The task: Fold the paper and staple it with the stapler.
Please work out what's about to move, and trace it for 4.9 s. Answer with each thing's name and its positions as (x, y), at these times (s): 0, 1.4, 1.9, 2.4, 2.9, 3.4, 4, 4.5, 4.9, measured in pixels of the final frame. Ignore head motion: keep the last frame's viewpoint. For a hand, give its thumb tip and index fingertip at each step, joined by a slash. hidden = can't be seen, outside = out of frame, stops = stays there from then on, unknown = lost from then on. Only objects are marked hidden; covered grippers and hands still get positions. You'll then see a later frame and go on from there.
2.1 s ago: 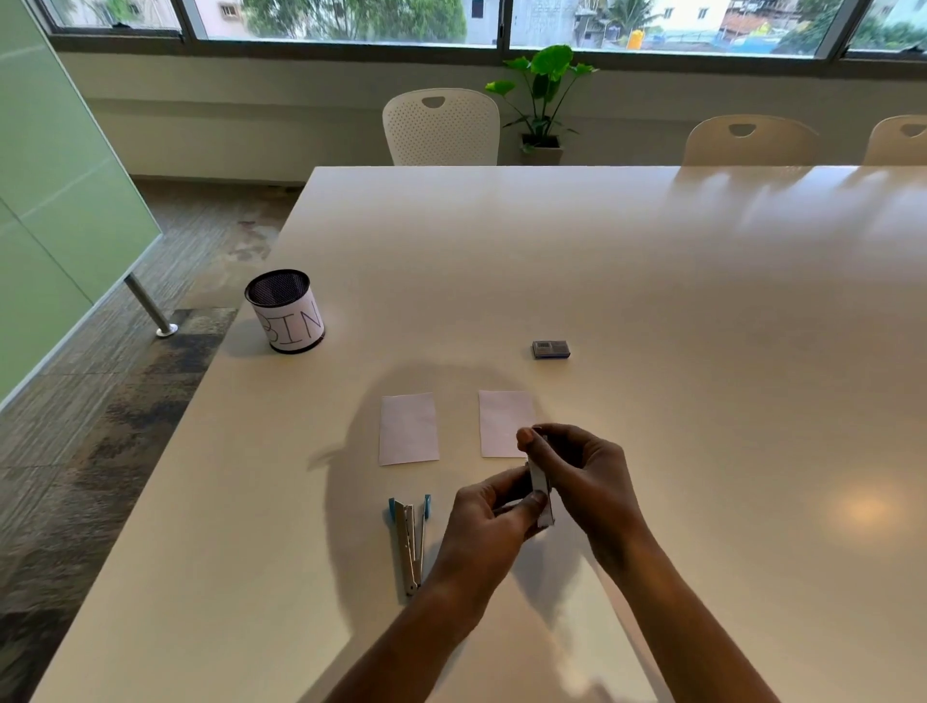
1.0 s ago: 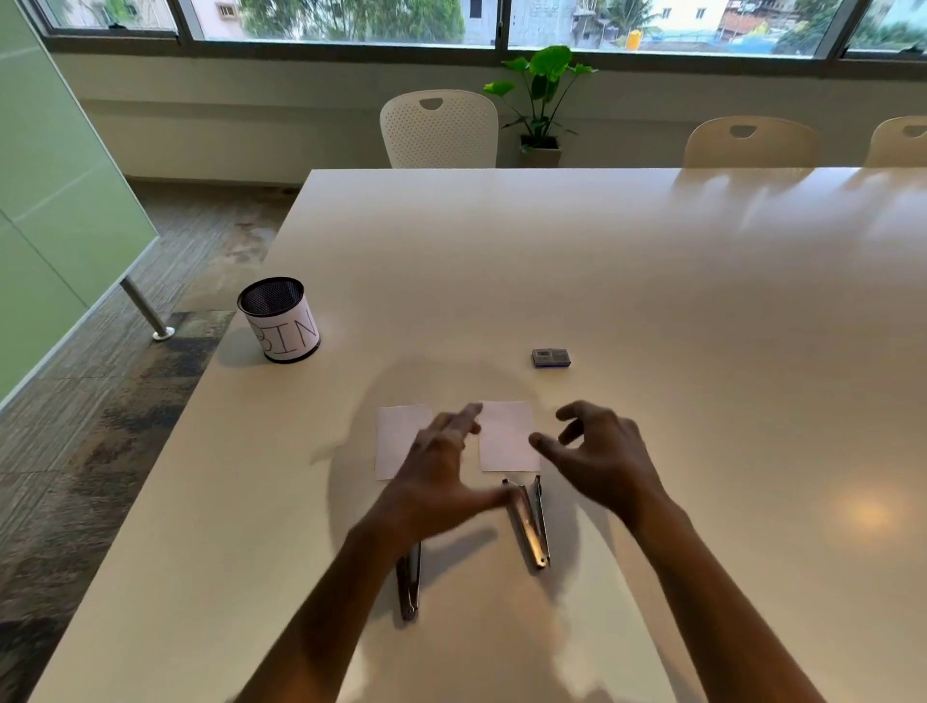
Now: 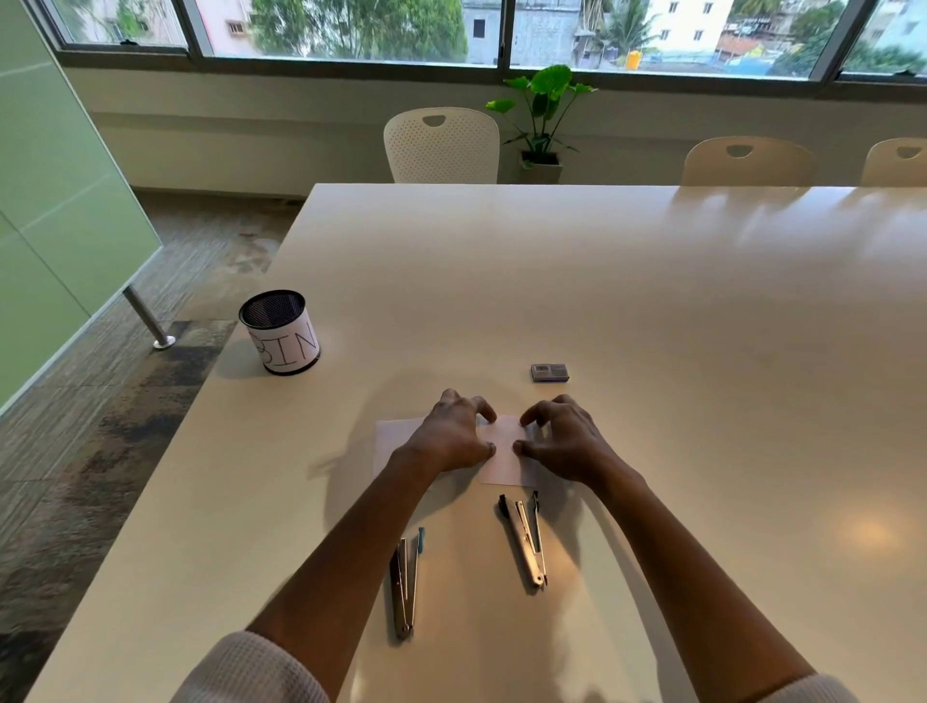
small pale pink paper: (505, 449) (507, 395) (509, 407) (504, 420) (505, 426) (507, 436) (510, 439) stops
left hand: (495, 447)/(492, 411) (486, 402)/(475, 359) (498, 414)/(481, 370) (497, 424)/(494, 395) (496, 425)/(497, 398) (496, 421)/(500, 404) (486, 419)/(489, 406) stops
right hand: (514, 443)/(522, 416) (540, 425)/(527, 410) (538, 424)/(523, 414) (532, 422)/(525, 415) (528, 422)/(530, 387) (529, 421)/(526, 406) (534, 421)/(531, 409) (530, 419)/(536, 398) (488, 466)/(507, 426)

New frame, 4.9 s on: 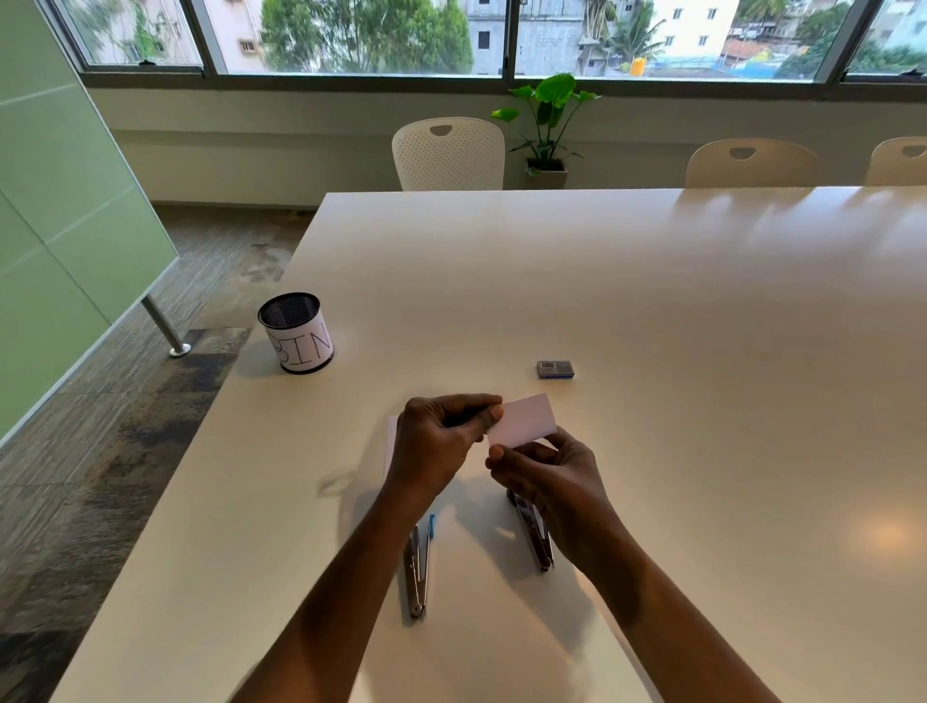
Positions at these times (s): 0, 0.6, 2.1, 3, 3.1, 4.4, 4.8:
silver stapler with black tips: (535, 532) (535, 532) (537, 493) (520, 459) (519, 459) (555, 454) (530, 490)
small pale pink paper: (520, 420) (520, 416) (499, 407) (511, 424) (508, 424) (485, 407) (491, 413)
left hand: (494, 408)/(491, 396) (496, 405)/(491, 390) (469, 417)/(467, 403) (491, 431)/(486, 412) (487, 432)/(485, 414) (461, 417)/(457, 405) (468, 421)/(463, 409)
right hand: (495, 452)/(513, 416) (521, 436)/(528, 417) (503, 477)/(530, 478) (523, 412)/(500, 421) (521, 412)/(498, 420) (524, 438)/(540, 436) (497, 479)/(533, 485)

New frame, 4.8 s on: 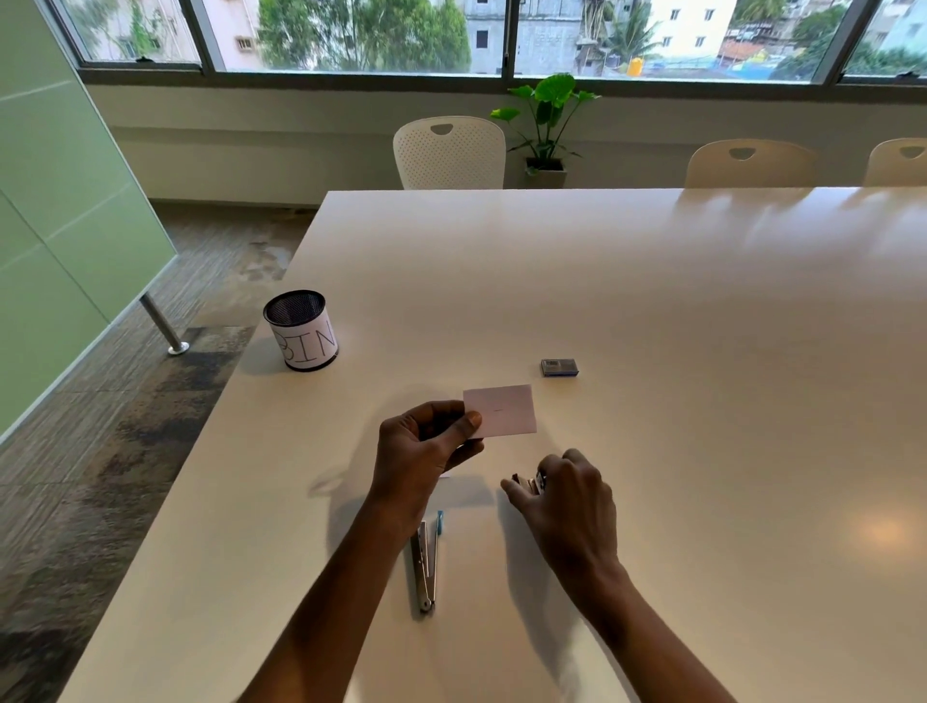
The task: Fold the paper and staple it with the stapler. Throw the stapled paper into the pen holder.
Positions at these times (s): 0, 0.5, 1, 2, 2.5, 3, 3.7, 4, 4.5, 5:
silver stapler with black tips: (537, 487) (537, 519) stops
small pale pink paper: (500, 410) (509, 418) (513, 422) (514, 428) (532, 405) (503, 392) (505, 406) (484, 379) (413, 292) (304, 267)
left hand: (477, 418)/(472, 406) (481, 425)/(479, 410) (501, 429)/(500, 414) (508, 433)/(510, 417) (526, 415)/(518, 400) (486, 403)/(489, 384) (496, 409)/(490, 394) (443, 377)/(449, 373) (372, 387)/(356, 379) (366, 392)/(356, 386)
right hand: (504, 476)/(539, 482) (493, 457)/(518, 424) (521, 427)/(510, 415) (528, 433)/(516, 423) (538, 409)/(538, 408) (531, 404)/(550, 373) (535, 409)/(520, 398) (513, 378)/(504, 369) (436, 289)/(432, 283) (328, 260)/(318, 250)

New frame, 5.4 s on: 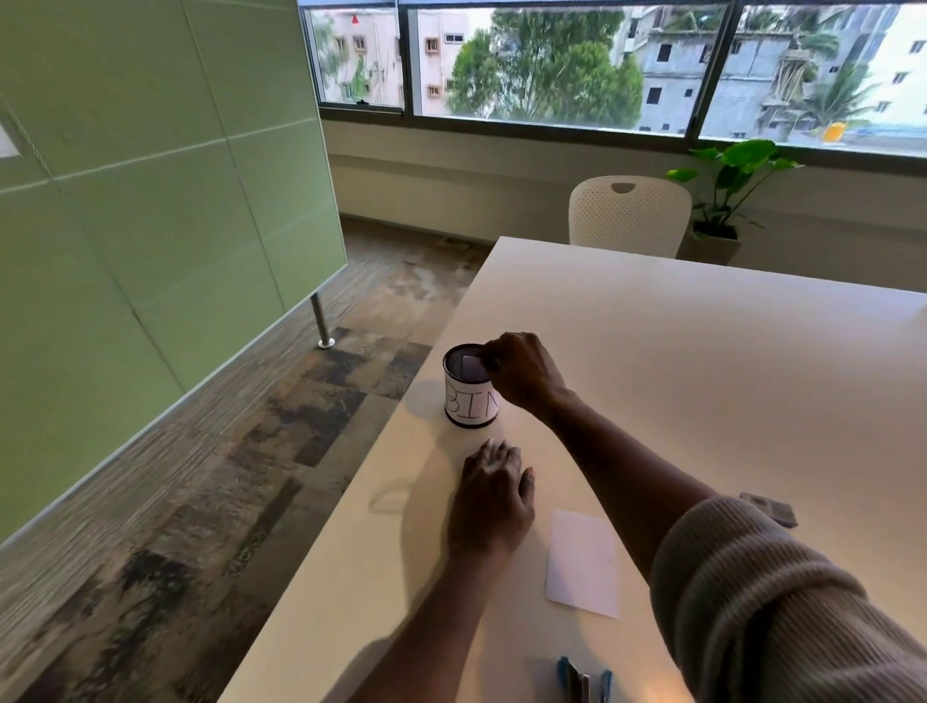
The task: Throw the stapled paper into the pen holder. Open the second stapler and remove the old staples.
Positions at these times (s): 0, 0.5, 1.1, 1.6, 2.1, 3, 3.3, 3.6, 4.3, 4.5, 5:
silver stapler with blue tips: (584, 684) (584, 684) (584, 684) (584, 684) (584, 684) (584, 684) (572, 692) (576, 684) (649, 597) (666, 608) (696, 642)
left hand: (528, 469)/(514, 448) (528, 469)/(511, 446) (524, 473)/(509, 456) (548, 515)/(538, 501) (554, 527)/(539, 510) (536, 544)/(520, 510) stops
right hand: (485, 356)/(478, 360) (502, 353)/(492, 346) (685, 411)/(684, 412) (725, 653)/(735, 626) (724, 669)/(737, 681) (554, 679)/(603, 646) (544, 677)/(589, 660) (554, 670)/(590, 664) (686, 565)/(616, 542) (708, 555)/(615, 551) (750, 577)/(664, 586)

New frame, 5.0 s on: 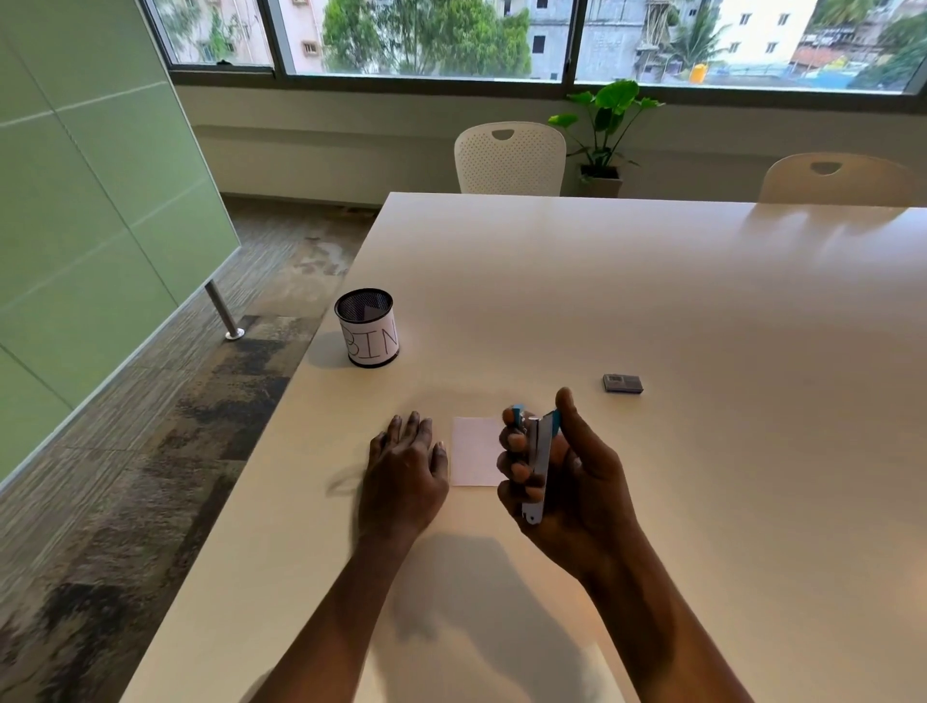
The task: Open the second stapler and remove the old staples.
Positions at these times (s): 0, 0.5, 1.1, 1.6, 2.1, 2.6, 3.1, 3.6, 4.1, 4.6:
silver stapler with blue tips: (537, 462) (540, 466) (557, 459) (557, 469) (557, 509) (526, 501) (508, 467) (511, 487) (517, 510) (519, 513)
left hand: (437, 446)/(423, 418) (437, 445)/(423, 419) (422, 417)/(427, 414) (558, 460)/(556, 429) (561, 484)/(560, 458) (487, 461)/(498, 444) (447, 452)/(452, 423) (458, 446)/(473, 418) (471, 453)/(493, 426) (475, 456)/(494, 429)
right hand: (556, 397)/(503, 422) (554, 398)/(507, 425) (584, 394)/(514, 410) (593, 412)/(535, 411) (565, 463)/(536, 443) (586, 460)/(563, 450) (559, 497)/(554, 470) (531, 440)/(516, 415) (492, 451)/(471, 429) (510, 477)/(500, 453)

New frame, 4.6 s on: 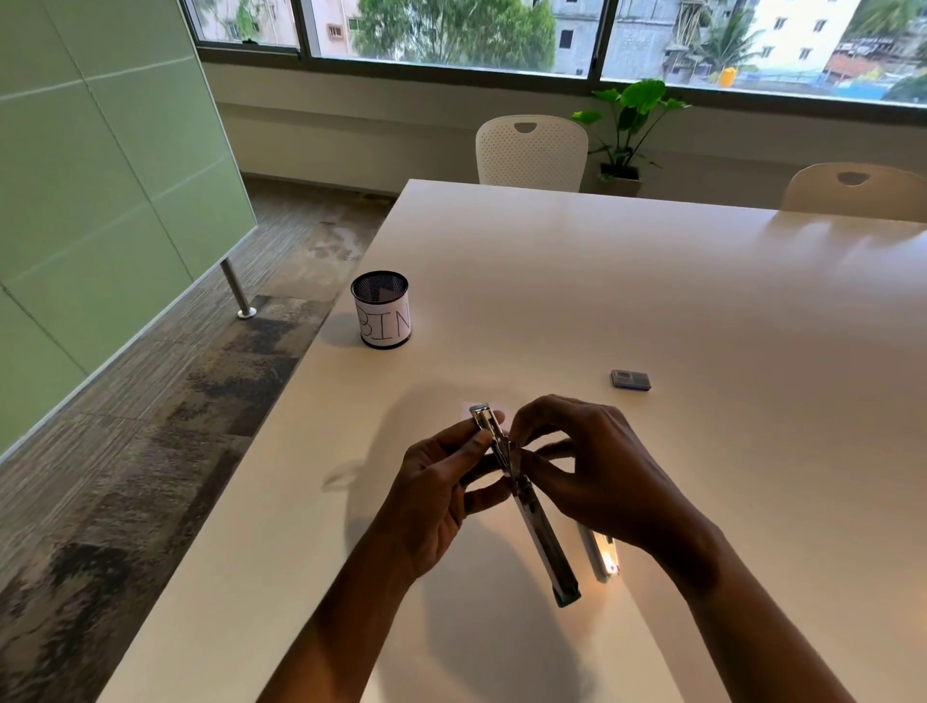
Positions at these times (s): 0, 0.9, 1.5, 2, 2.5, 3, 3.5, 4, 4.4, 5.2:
silver stapler with blue tips: (523, 493) (525, 494) (524, 499) (529, 508) (533, 517) (532, 517) (534, 522) (532, 503) (518, 496) (527, 453)
left hand: (483, 435)/(503, 411) (490, 435)/(511, 411) (487, 439)/(508, 417) (493, 447)/(515, 428) (499, 454)/(521, 440) (502, 455)/(524, 440) (504, 461)/(525, 446) (503, 441)/(524, 430) (514, 425)/(525, 412) (519, 474)/(516, 448)
right hand: (517, 457)/(508, 433) (534, 445)/(518, 425) (518, 459)/(496, 440) (531, 466)/(509, 439) (522, 463)/(507, 447) (523, 462)/(507, 450) (530, 472)/(518, 468) (534, 454)/(525, 431) (541, 409)/(535, 402) (569, 426)/(559, 437)

